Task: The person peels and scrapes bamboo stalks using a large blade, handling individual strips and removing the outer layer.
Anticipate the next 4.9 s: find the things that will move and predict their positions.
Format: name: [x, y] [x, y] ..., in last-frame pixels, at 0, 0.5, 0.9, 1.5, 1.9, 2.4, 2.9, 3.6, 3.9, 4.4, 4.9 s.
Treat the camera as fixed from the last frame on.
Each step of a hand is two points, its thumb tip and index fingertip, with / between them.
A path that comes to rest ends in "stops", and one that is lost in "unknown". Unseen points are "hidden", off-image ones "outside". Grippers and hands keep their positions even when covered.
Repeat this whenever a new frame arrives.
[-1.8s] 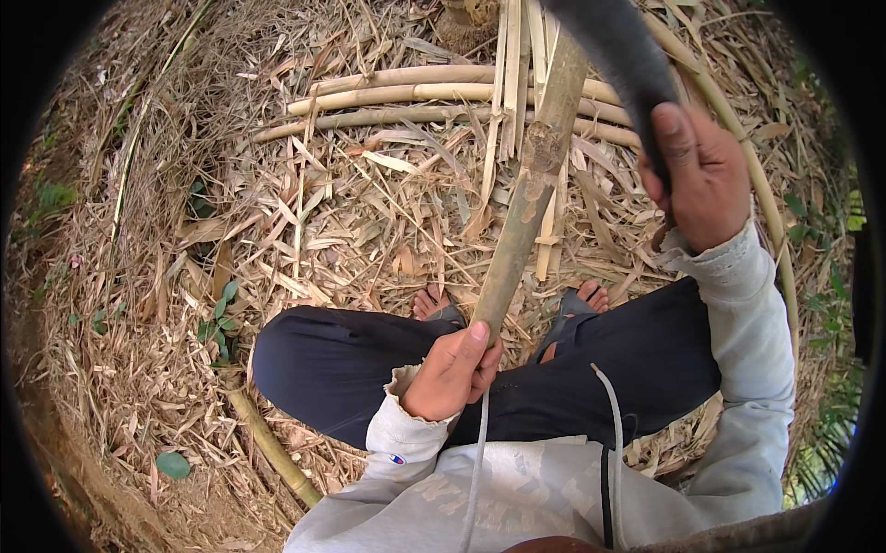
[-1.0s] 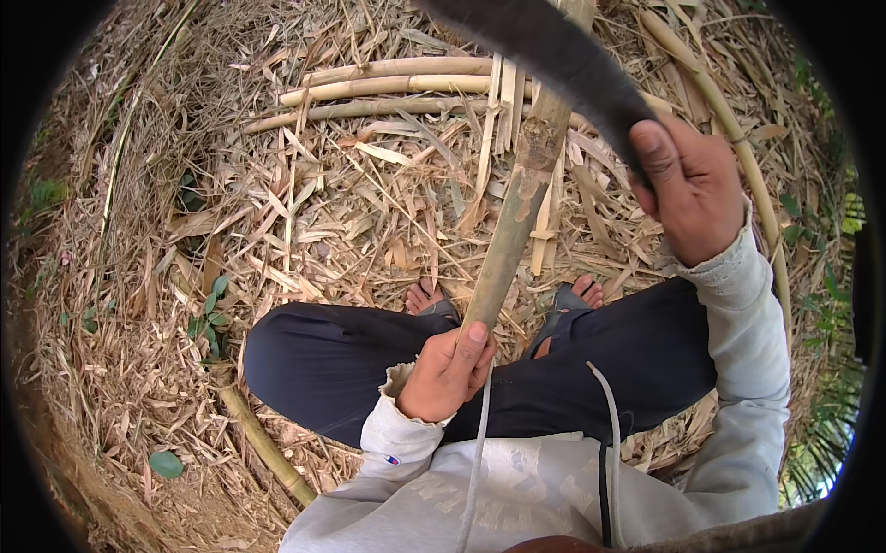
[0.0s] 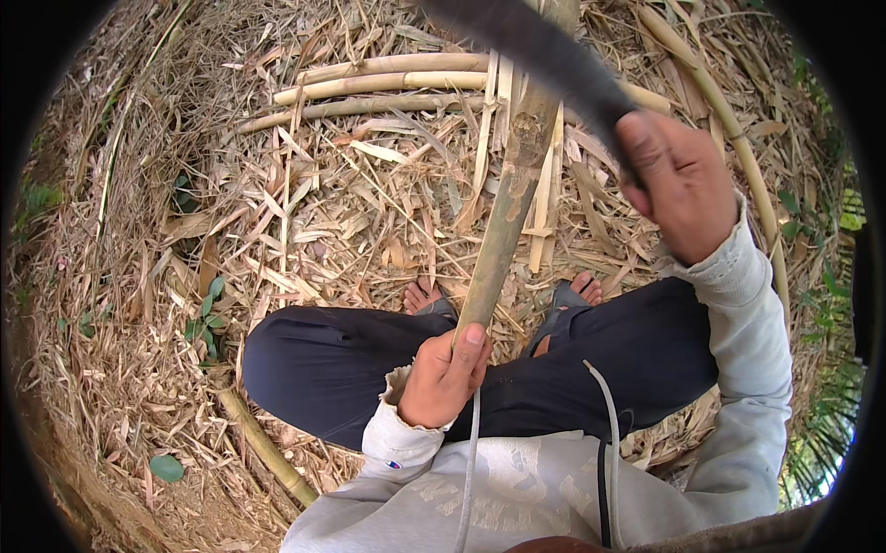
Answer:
large curved machete: [570, 72] [485, 257] [465, 241] [518, 144] [504, 279] [468, 290] [442, 283] [474, 217] [458, 281] [463, 281] [480, 214]
split bamboo strip: [518, 187] [495, 179] [503, 195] [523, 196] [552, 183] [517, 190] [487, 196] [509, 170] [505, 198] [497, 206] [506, 173]
left hand: [472, 324]/[479, 368] [462, 315]/[476, 359] [458, 319]/[483, 314] [478, 251]/[518, 269] [504, 220]/[544, 243] [481, 221]/[513, 254] [481, 273]/[466, 227] [473, 254]/[503, 270] [475, 282]/[487, 266] [471, 284]/[482, 266] [464, 243]/[493, 295]
right hand: [619, 127]/[612, 167] [538, 262]/[571, 259] [543, 270]/[550, 237] [600, 224]/[611, 188] [551, 328]/[607, 214] [499, 332]/[570, 228] [478, 315]/[541, 232] [508, 250]/[577, 199] [490, 306]/[558, 238] [495, 309]/[554, 236] [507, 246]/[573, 197]

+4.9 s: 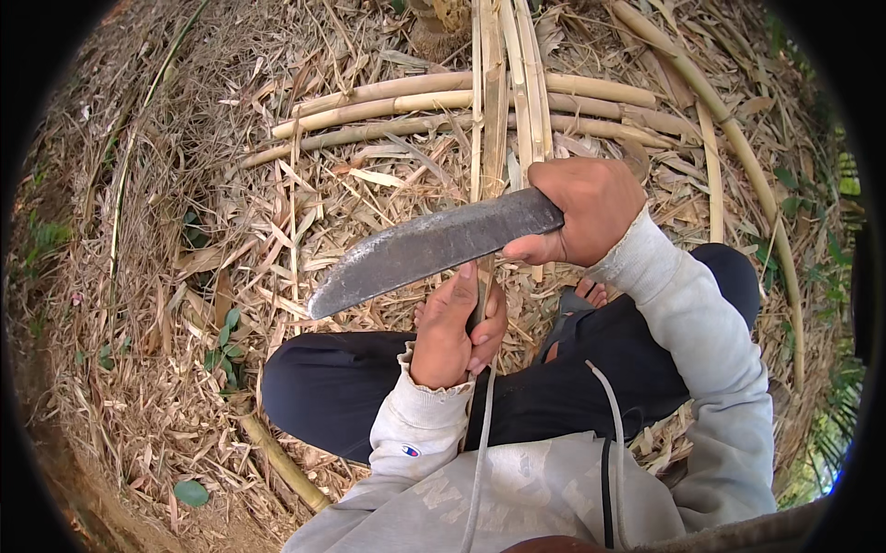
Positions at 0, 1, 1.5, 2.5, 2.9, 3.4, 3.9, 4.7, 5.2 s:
large curved machete: [471, 232] [468, 300] [478, 241] [598, 54] [601, 66] [623, 83] [695, 103] [486, 178] [454, 282]
split bamboo strip: [491, 191] [492, 225] [484, 204] [500, 233] [508, 234] [457, 239] [451, 246] [468, 249] [470, 244]
left hand: [459, 262]/[490, 308] [495, 304]/[479, 274] [454, 279]/[481, 328] [473, 282]/[501, 321] [481, 281]/[506, 323] [434, 262]/[468, 302] [424, 237]/[458, 277] [463, 273]/[488, 296] [476, 289]/[478, 304]
right hand: [498, 261]/[559, 207] [491, 315]/[546, 249] [507, 261]/[559, 207] [535, 113]/[546, 138] [537, 126]/[559, 150] [562, 160]/[570, 176] [584, 195]/[592, 217] [539, 251]/[553, 247] [477, 308]/[536, 248]

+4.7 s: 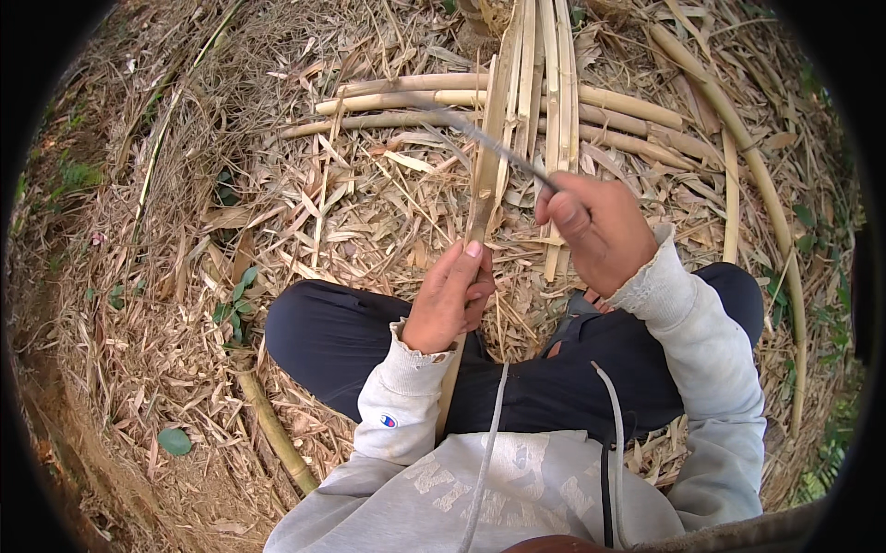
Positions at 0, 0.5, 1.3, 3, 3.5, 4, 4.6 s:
large curved machete: [498, 149] [463, 249] [613, 82] [566, 119] [497, 0] [424, 171] [483, 64]
split bamboo strip: [479, 221] [482, 218] [448, 225] [498, 134] [428, 138] [450, 130] [442, 142]
left hand: [472, 241]/[493, 268] [481, 257]/[483, 277] [452, 244]/[458, 270] [492, 150]/[488, 206] [461, 153]/[456, 181] [460, 174]/[470, 202] [451, 185]/[460, 202]
right hand: [535, 207]/[556, 224] [480, 272]/[543, 230] [614, 74]/[596, 135] [553, 116]/[544, 123] [566, 95]/[560, 65] [521, 175]/[519, 157] [547, 108]/[562, 107]

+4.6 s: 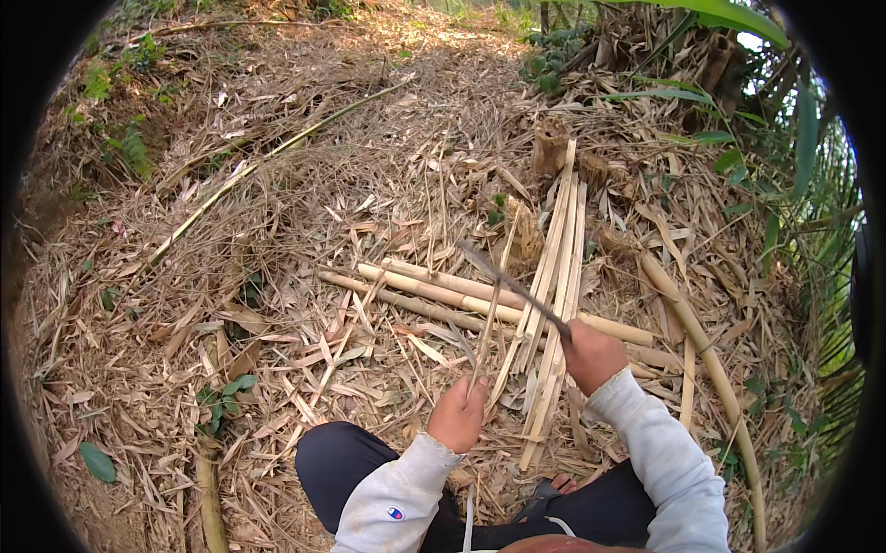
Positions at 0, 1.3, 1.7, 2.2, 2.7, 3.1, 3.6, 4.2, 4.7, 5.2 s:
large curved machete: [529, 299] [460, 411] [477, 378] [471, 391] [470, 416] [489, 360] [468, 406] [461, 418] [481, 369] [516, 308]
split bamboo strip: [483, 348] [495, 368] [496, 352] [497, 357] [499, 369] [496, 343] [490, 366] [488, 380] [482, 386] [486, 379]
left hand: [483, 383]/[482, 395] [506, 404]/[502, 399] [495, 393]/[495, 397] [497, 394]/[497, 409] [503, 398]/[504, 411] [490, 396]/[490, 411] [495, 396]/[500, 412] [492, 422]/[491, 415] [490, 404]/[486, 417] [490, 404]/[488, 423]
right hand: [562, 339]/[572, 339] [499, 435]/[522, 400] [513, 398]/[550, 381] [507, 415]/[547, 392] [513, 434]/[543, 402] [518, 390]/[555, 379] [515, 424]/[548, 396] [505, 437]/[543, 407] [522, 396]/[558, 380] [534, 362]/[568, 356]

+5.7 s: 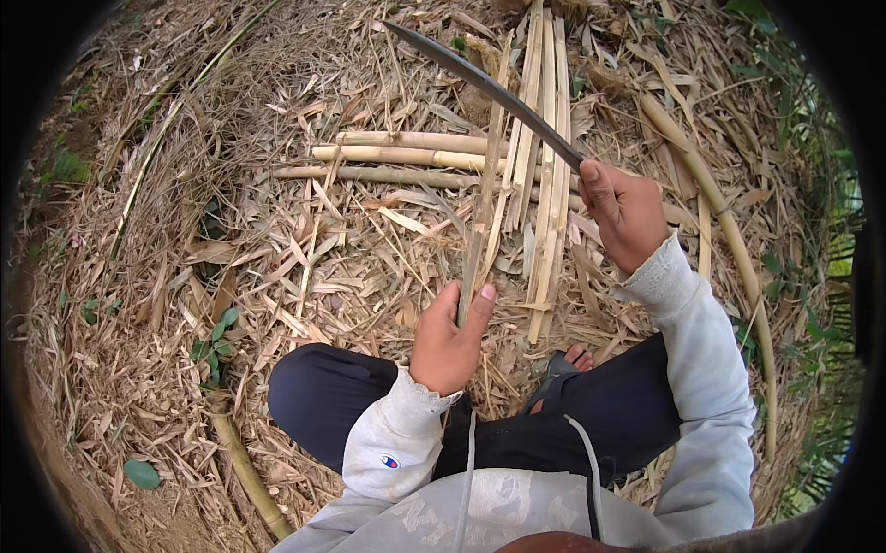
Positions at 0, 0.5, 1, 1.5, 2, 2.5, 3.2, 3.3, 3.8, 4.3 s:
large curved machete: [515, 106] [620, 110] [588, 112] [534, 178] [525, 198] [521, 200] [534, 185] [567, 158] [500, 245] [554, 168]
split bamboo strip: [473, 249] [505, 247] [518, 242] [501, 254] [497, 252] [493, 257] [509, 267] [516, 266] [498, 275] [513, 268]
left hand: [490, 289]/[485, 305] [494, 289]/[496, 333] [513, 299]/[504, 345] [511, 299]/[498, 334] [502, 286]/[497, 317] [471, 281]/[488, 312] [478, 298]/[498, 326] [483, 300]/[502, 329] [478, 304]/[495, 329] [484, 311]/[500, 327]
right hand: [583, 164]/[586, 194] [643, 107]/[604, 149] [625, 132]/[596, 173] [579, 211]/[587, 253] [575, 210]/[586, 250] [578, 220]/[588, 251] [592, 223]/[601, 259] [596, 207]/[601, 241] [559, 260]/[578, 272] [566, 215]/[572, 250]

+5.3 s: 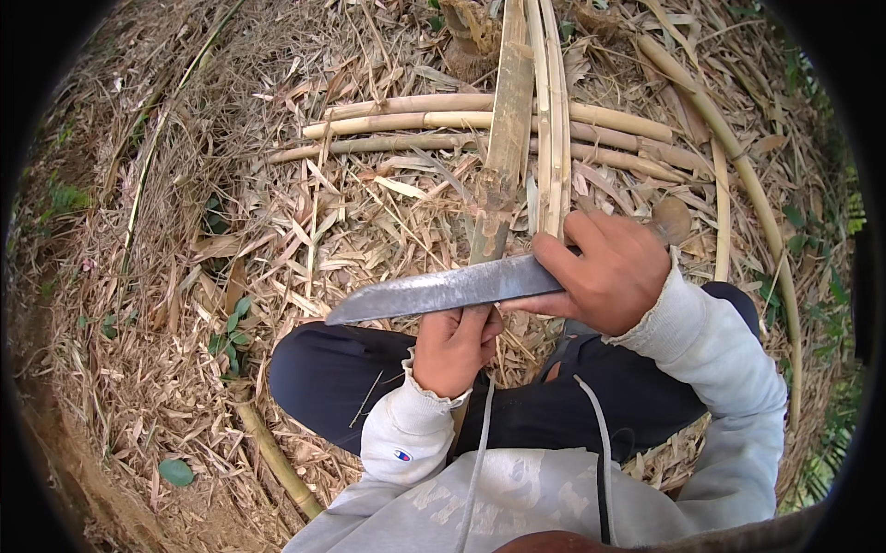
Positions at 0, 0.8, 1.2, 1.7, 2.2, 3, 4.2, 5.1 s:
large curved machete: [485, 283] [493, 184] [482, 209] [514, 89] [586, 99] [640, 94] [572, 167] [671, 85]
split bamboo strip: [490, 232] [485, 236] [490, 240] [499, 233] [504, 230] [539, 202] [531, 221] [545, 225]
left hand: [485, 286]/[505, 309] [478, 279]/[497, 311] [483, 272]/[502, 304] [487, 280]/[514, 299] [494, 284]/[520, 297] [500, 316]/[518, 336] [498, 337]/[505, 355] [504, 340]/[507, 363]
right hand: [531, 292]/[555, 244] [528, 237]/[584, 205] [531, 234]/[585, 205] [581, 122]/[593, 175] [591, 103]/[586, 138] [640, 72]/[632, 108] [612, 167]/[612, 203] [658, 118]/[650, 161]

